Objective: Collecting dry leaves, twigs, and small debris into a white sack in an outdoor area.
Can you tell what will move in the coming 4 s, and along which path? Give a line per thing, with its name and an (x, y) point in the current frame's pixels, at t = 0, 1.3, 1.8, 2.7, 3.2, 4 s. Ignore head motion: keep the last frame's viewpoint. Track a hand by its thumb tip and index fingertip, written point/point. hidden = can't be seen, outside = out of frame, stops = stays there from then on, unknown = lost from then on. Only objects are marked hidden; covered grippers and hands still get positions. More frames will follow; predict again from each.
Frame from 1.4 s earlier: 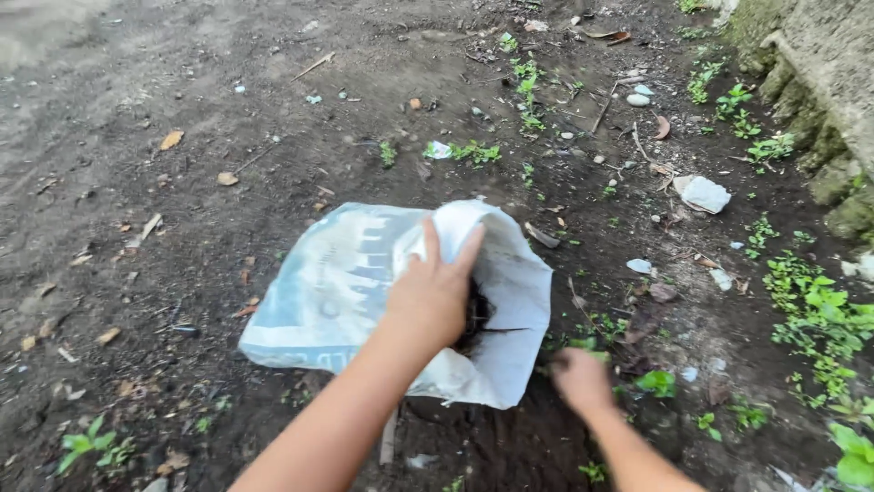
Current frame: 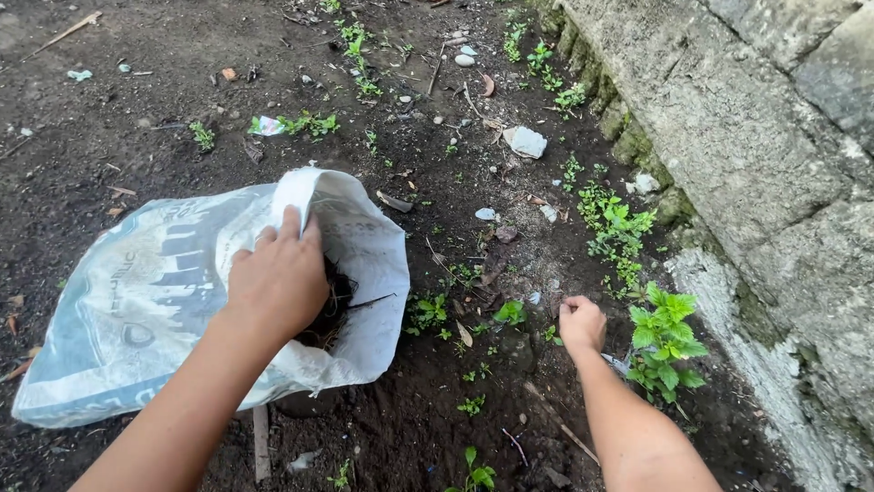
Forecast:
white woven sack with blue print: (218, 301) (257, 271) (259, 290) (275, 265) (275, 267) (250, 292)
short dark stick: hidden (523, 286) (415, 256) hidden hidden hidden
left hand: (307, 267)/(307, 219) (339, 272)/(325, 214) (340, 269)/(324, 209) (350, 260)/(338, 194) (351, 260)/(337, 193) (351, 263)/(338, 205)
right hand: (564, 306)/(564, 302) (535, 295)/(533, 293) (432, 260)/(430, 262) (489, 298)/(511, 267) (506, 290)/(508, 283) (406, 251)/(402, 246)

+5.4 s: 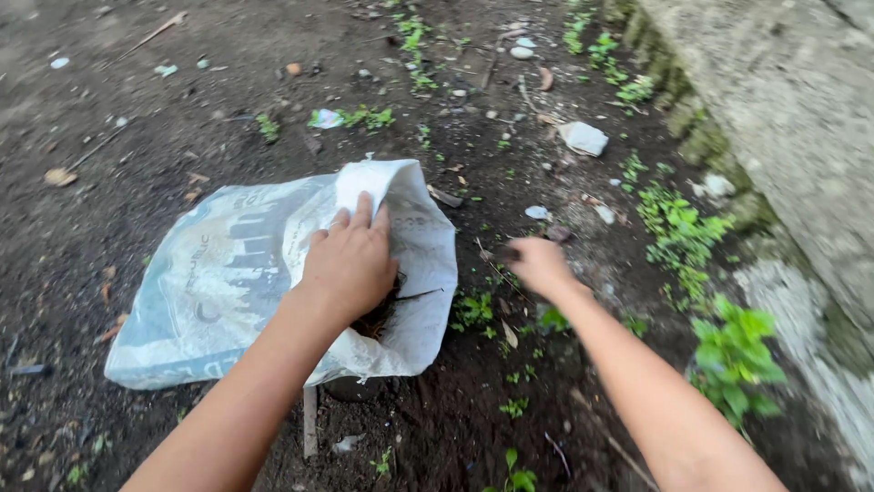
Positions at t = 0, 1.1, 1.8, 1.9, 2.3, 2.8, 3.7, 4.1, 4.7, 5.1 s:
white woven sack with blue print: (287, 273) (307, 267) (295, 280) (298, 278) (302, 271) (304, 276) (294, 296) (292, 291) (295, 280) (291, 279)
left hand: (391, 262)/(380, 204) (392, 279)/(375, 215) (396, 275)/(380, 210) (395, 275)/(383, 209) (403, 274)/(388, 210) (405, 273)/(391, 209) (361, 282)/(383, 218) (348, 287)/(382, 223) (364, 283)/(383, 249) (362, 302)/(380, 242)
right hand: (511, 264)/(507, 255) (607, 320)/(601, 307) (526, 260)/(526, 254) (539, 273)/(537, 269) (549, 316)/(542, 313) (553, 321)/(535, 305) (523, 292)/(512, 285) (436, 285)/(426, 280) (382, 302)/(377, 292) (368, 343)/(356, 325)

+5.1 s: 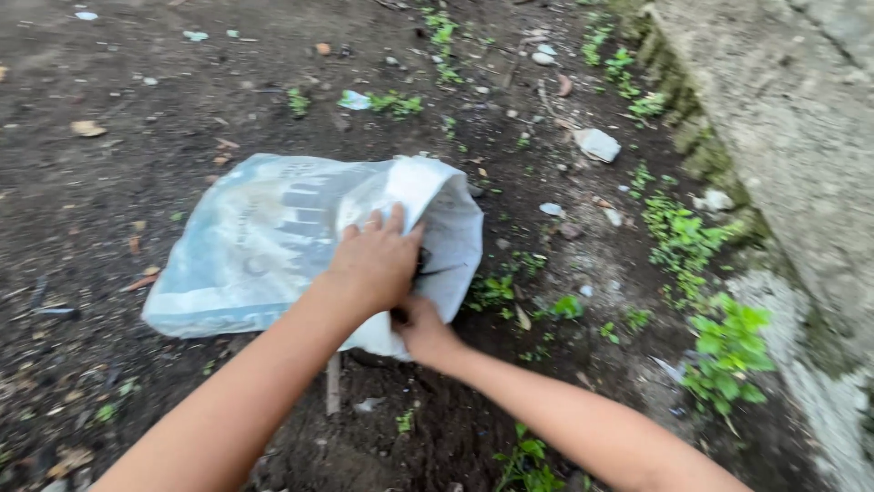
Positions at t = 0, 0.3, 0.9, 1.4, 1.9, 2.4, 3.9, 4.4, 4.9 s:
white woven sack with blue print: (321, 253) (294, 261) (279, 286) stops
long thin twig: (648, 428) (648, 428) (648, 428) (648, 428) (674, 469) (657, 453) (686, 421) hidden hidden
left hand: (400, 277)/(418, 222) (405, 261)/(421, 228) (401, 271)/(423, 262) (558, 265)/(558, 252) (597, 368)/(618, 356) (591, 379)/(610, 361) (574, 354)/(578, 339) (536, 307)/(561, 269) (466, 288)/(487, 249)
right hand: (391, 320)/(380, 303) (316, 383)/(320, 355) (372, 381)/(365, 359) (554, 397)/(553, 385) (632, 451)/(634, 445) (643, 464)/(641, 454) (611, 374)/(607, 368) (403, 296)/(398, 285) (377, 299)/(376, 287)

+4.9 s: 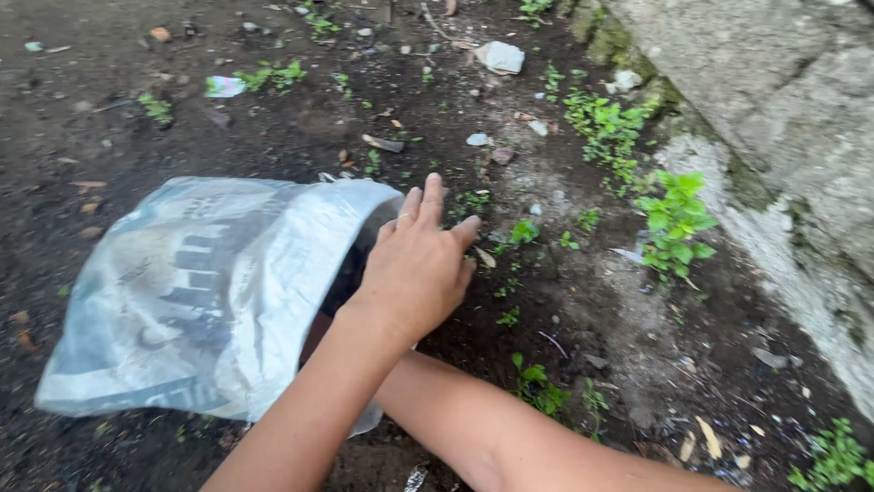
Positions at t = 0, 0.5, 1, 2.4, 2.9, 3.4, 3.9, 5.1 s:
white woven sack with blue print: (218, 298) (218, 298) (218, 298) (351, 266) (472, 331) (475, 323) (479, 339) (482, 343)
left hand: (466, 265)/(475, 216) (589, 308)/(602, 271) (641, 351)/(654, 316) (437, 198)/(429, 197) (736, 328)/(712, 312) (734, 360)/(762, 352) (766, 374)/(792, 353) (736, 384)/(766, 366)
right hand: (362, 295)/(357, 283) (572, 327)/(562, 319) (709, 462)/(702, 453) (467, 359)/(485, 382) (626, 464)/outside (713, 428)/(684, 456) (731, 463)/(732, 456) (685, 487)/(686, 476)

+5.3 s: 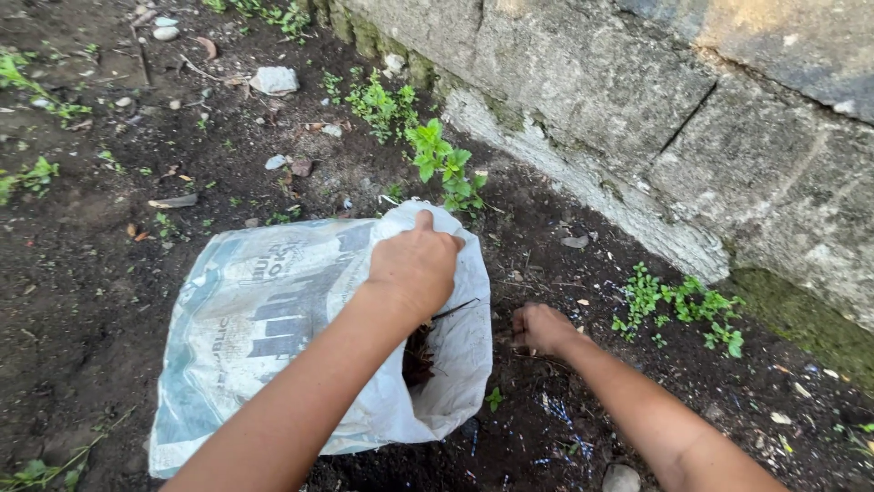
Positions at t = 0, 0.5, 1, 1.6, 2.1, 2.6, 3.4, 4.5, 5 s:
white woven sack with blue print: (321, 335) (321, 331) (323, 330) (335, 330) (339, 329) (345, 329) (346, 328) (329, 346) (201, 298)
broad brown dry leaf: (522, 342) (508, 333) (523, 243) hidden hidden hidden hidden hidden hidden
left hand: (432, 267)/(460, 245) (439, 268)/(452, 254) (437, 266)/(446, 253) (437, 267)/(431, 246) (446, 256)/(433, 251) (436, 269)/(449, 239) (437, 282)/(451, 245) (406, 268)/(412, 257) outside/(22, 124)
right hand: (511, 348)/(518, 338) (515, 342)/(509, 328) (513, 241)/(510, 244) (471, 275)/(464, 270) (594, 342)/(586, 329) (582, 324)/(574, 307) (586, 346)/(566, 323) (479, 347)/(485, 337) (320, 237)/(314, 243)

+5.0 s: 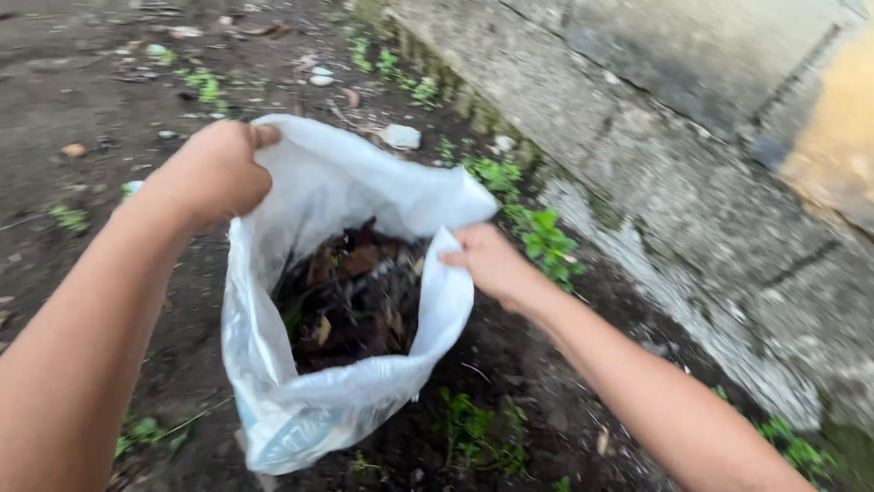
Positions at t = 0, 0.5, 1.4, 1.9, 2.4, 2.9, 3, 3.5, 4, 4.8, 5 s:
white woven sack with blue print: (348, 287) (275, 276) (232, 233) (206, 210) (193, 201) (192, 201) (195, 202) (202, 206) (206, 202) (201, 218) (213, 271)
left hand: (247, 188)/(280, 136) (80, 205)/(102, 143) (168, 180)/(186, 142) (240, 188)/(242, 152) (227, 206)/(254, 163) (229, 200)/(244, 151) (228, 200)/(243, 153) (236, 207)/(249, 160) (249, 209)/(263, 161) (259, 201)/(259, 159) (243, 201)/(235, 154)
right hand: (441, 262)/(434, 265) (346, 162)/(345, 167) (282, 228)/(291, 228) (378, 311)/(372, 306) unknown

